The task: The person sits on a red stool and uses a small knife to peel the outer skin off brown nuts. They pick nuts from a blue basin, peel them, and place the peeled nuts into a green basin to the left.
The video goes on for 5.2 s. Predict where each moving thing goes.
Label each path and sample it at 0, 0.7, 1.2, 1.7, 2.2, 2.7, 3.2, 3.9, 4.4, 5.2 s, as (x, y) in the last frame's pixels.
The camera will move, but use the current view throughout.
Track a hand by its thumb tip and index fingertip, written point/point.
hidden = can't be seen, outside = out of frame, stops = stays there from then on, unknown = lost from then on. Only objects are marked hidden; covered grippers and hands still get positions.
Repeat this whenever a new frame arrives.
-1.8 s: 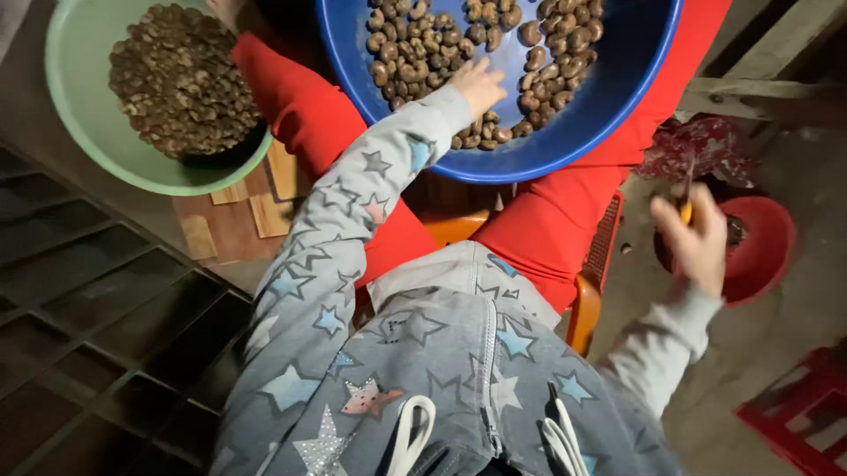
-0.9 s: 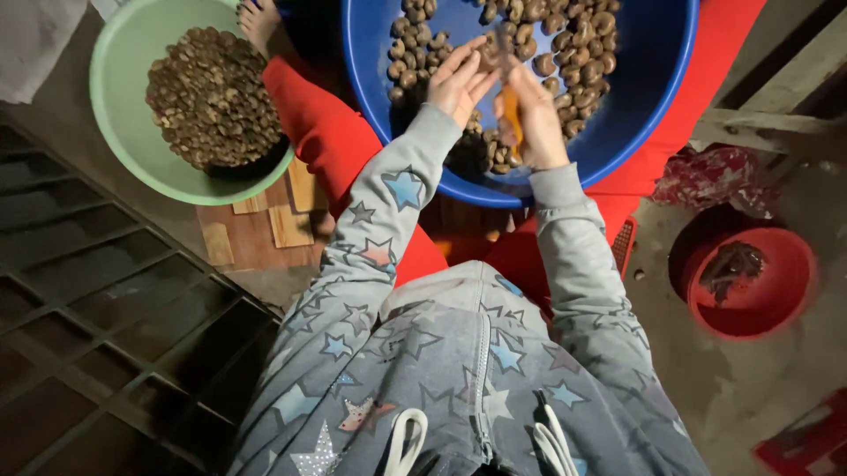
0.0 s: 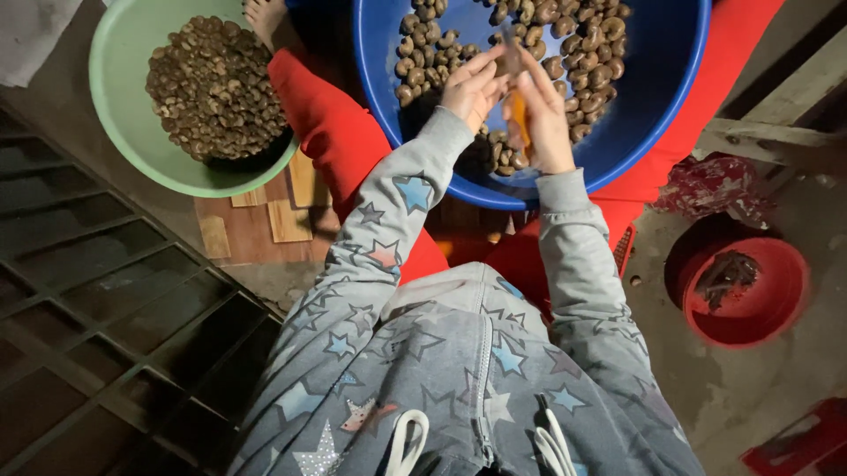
small knife with orange handle: (516, 86) (522, 90) (520, 89) (532, 84) (519, 91) (505, 96) (527, 89) (517, 98) (534, 87) (506, 96)
brown nut: (507, 66) (512, 68) (508, 65) (508, 67) (501, 64) (495, 65) (505, 70) (507, 70) (506, 67) (488, 67)
left hand: (495, 68)/(501, 44) (499, 68)/(507, 55) (499, 70)/(506, 47) (497, 79)/(496, 36) (491, 68)/(494, 38) (491, 81)/(488, 25) (498, 82)/(499, 44) (493, 82)/(478, 24) (492, 74)/(481, 33) (478, 58)/(488, 41)
right hand: (527, 76)/(521, 49) (533, 77)/(523, 47) (526, 82)/(523, 50) (545, 71)/(525, 63) (530, 79)/(512, 63) (515, 86)/(504, 60) (541, 80)/(519, 71) (526, 80)/(512, 58) (549, 74)/(528, 74) (514, 84)/(506, 57)

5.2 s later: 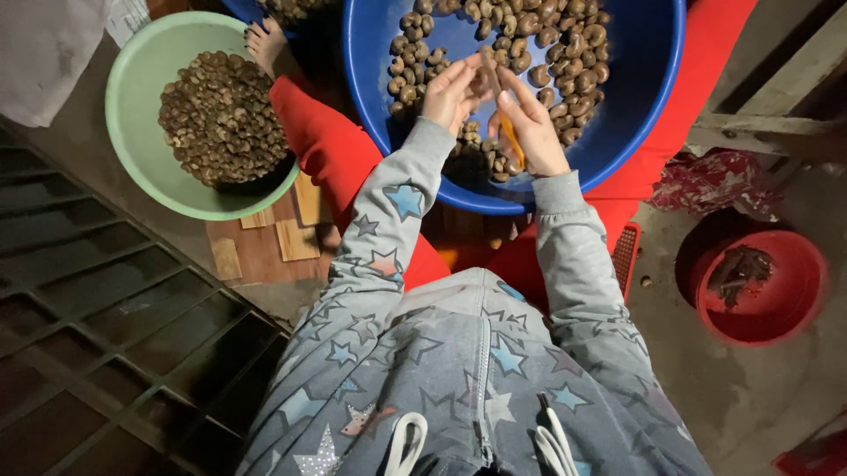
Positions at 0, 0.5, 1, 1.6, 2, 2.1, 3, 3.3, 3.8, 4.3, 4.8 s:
small knife with orange handle: (500, 106) (519, 93) (513, 98) (502, 104) (521, 92) (520, 94) (523, 96) (524, 97) (511, 105) (498, 95) (498, 86)
left hand: (472, 71)/(482, 55) (481, 80)/(488, 59) (477, 83)/(482, 52) (480, 82)/(480, 60) (486, 90)/(489, 63) (488, 90)/(490, 63) (485, 92)/(485, 55) (482, 93)/(469, 39) (486, 87)/(476, 43) (480, 82)/(472, 53) (474, 84)/(467, 52)
right hand: (506, 94)/(498, 68) (533, 80)/(513, 73) (520, 84)/(504, 71) (508, 91)/(503, 62) (528, 82)/(510, 69) (531, 80)/(512, 69) (534, 82)/(517, 85) (533, 82)/(516, 83) (520, 93)/(512, 63) (498, 105)/(516, 64) (500, 98)/(514, 62)

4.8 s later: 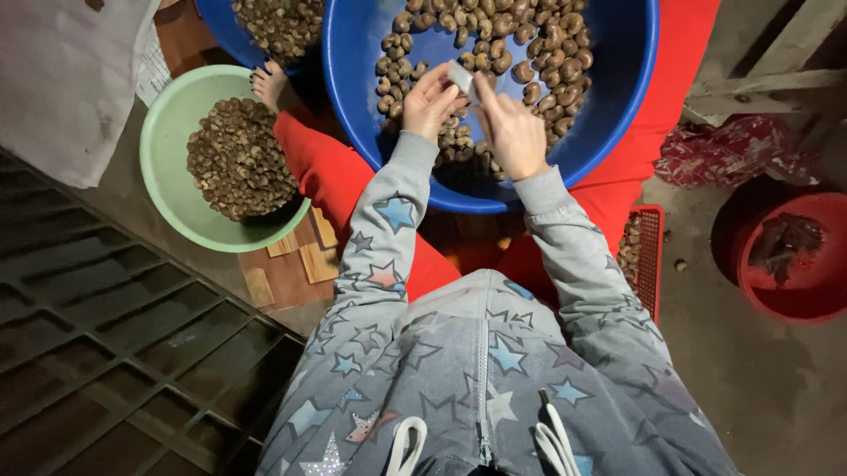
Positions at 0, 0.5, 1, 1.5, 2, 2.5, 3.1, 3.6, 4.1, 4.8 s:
small knife with orange handle: (472, 93) (515, 91) (695, 265) (552, 100) (488, 101) (487, 101) (475, 99) (473, 98) (467, 103) (487, 109)
brown nut: (470, 87) (489, 103) (678, 260) hidden hidden hidden hidden hidden hidden hidden
left hand: (455, 93)/(445, 64) (480, 107)/(476, 70) (495, 90)/(498, 86) (466, 86)/(468, 69) (469, 92)/(472, 72) (461, 83)/(464, 67) (459, 87)/(462, 67) (458, 87)/(461, 60) (453, 83)/(457, 62) (466, 86)/(474, 71)
right hand: (477, 103)/(484, 68) (494, 102)/(500, 107) (670, 269)/(677, 256) (561, 104)/(544, 85) (492, 92)/(482, 71) (490, 93)/(477, 75) (483, 107)/(477, 82) (481, 109)/(475, 87) (478, 115)/(469, 93) (492, 96)/(479, 75)

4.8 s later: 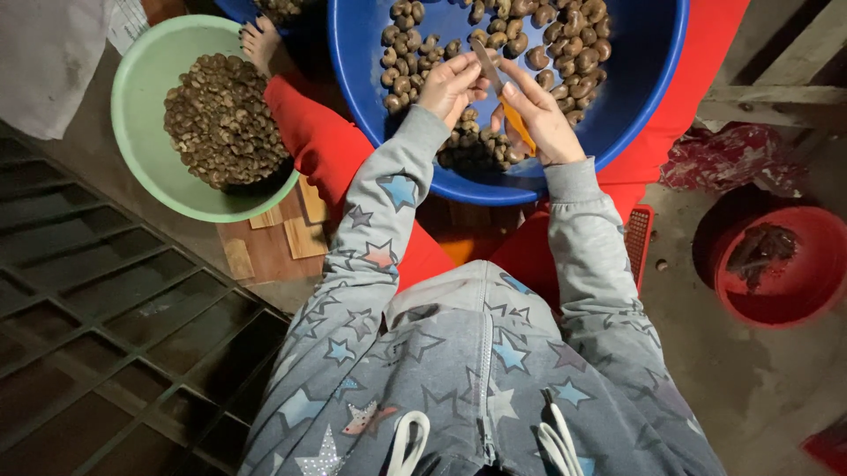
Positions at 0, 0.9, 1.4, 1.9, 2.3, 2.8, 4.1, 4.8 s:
small knife with orange handle: (503, 97) (515, 83) (502, 91) (505, 88) (515, 79) (508, 87) (514, 84) (503, 93)
left hand: (480, 69)/(490, 53) (482, 68)/(489, 56) (479, 70)/(483, 59) (488, 76)/(492, 64) (482, 67)/(491, 60) (490, 80)/(490, 50) (487, 76)/(490, 46) (484, 83)/(475, 41)
right hand: (511, 84)/(497, 59) (522, 76)/(508, 56) (510, 85)/(501, 54) (513, 78)/(503, 56) (524, 73)/(510, 54) (514, 81)/(504, 56) (522, 76)/(506, 58) (512, 83)/(499, 63)

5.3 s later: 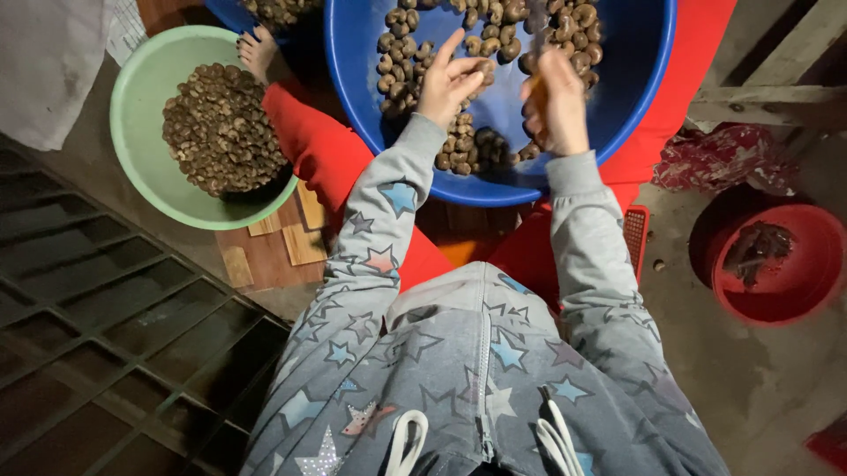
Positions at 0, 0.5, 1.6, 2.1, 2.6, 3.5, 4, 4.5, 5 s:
small knife with orange handle: (539, 66) (542, 40) (585, 27) (506, 73) (495, 77) (499, 79) (503, 81) (506, 82) (513, 84)
brown nut: hidden hidden (464, 83) (487, 59) (487, 59) (490, 63) (488, 68) (498, 60) (514, 62)
left hand: (480, 76)/(459, 31) (696, 195)/(711, 181) (463, 60)/(474, 51) (481, 67)/(483, 44) (483, 75)/(484, 47) (478, 71)/(477, 55) (473, 71)/(478, 52) (489, 68)/(492, 50) (496, 67)/(502, 55)
right hand: (553, 50)/(532, 53) (541, 69)/(543, 56) (583, 33)/(598, 4) (518, 63)/(494, 57) (500, 75)/(497, 45) (498, 81)/(498, 50) (510, 74)/(495, 51) (508, 77)/(507, 46) (524, 70)/(502, 54)

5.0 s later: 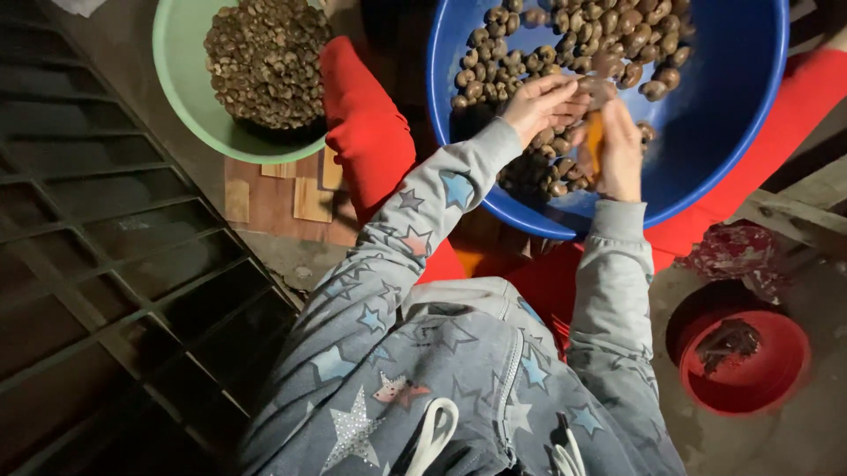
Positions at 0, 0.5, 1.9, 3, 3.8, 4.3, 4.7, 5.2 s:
small knife with orange handle: (596, 111) (600, 108) (585, 116) (580, 94) (568, 97) (570, 96) (592, 90) (584, 92)
brown nut: (592, 91) (594, 85) (572, 83) (563, 81) (556, 77) (559, 75) (571, 84) (569, 83)
left hand: (574, 90)/(583, 81) (569, 81)/(571, 82) (562, 88)/(566, 62) (560, 91)/(565, 65) (552, 85)/(563, 65) (552, 86)/(565, 61) (563, 89)/(571, 69) (563, 92)/(571, 70)
right hand: (614, 102)/(594, 79) (616, 102)/(606, 78) (597, 110)/(597, 81) (583, 122)/(589, 85) (570, 121)/(577, 88) (573, 123)/(577, 89) (590, 112)/(599, 83) (586, 118)/(595, 85)

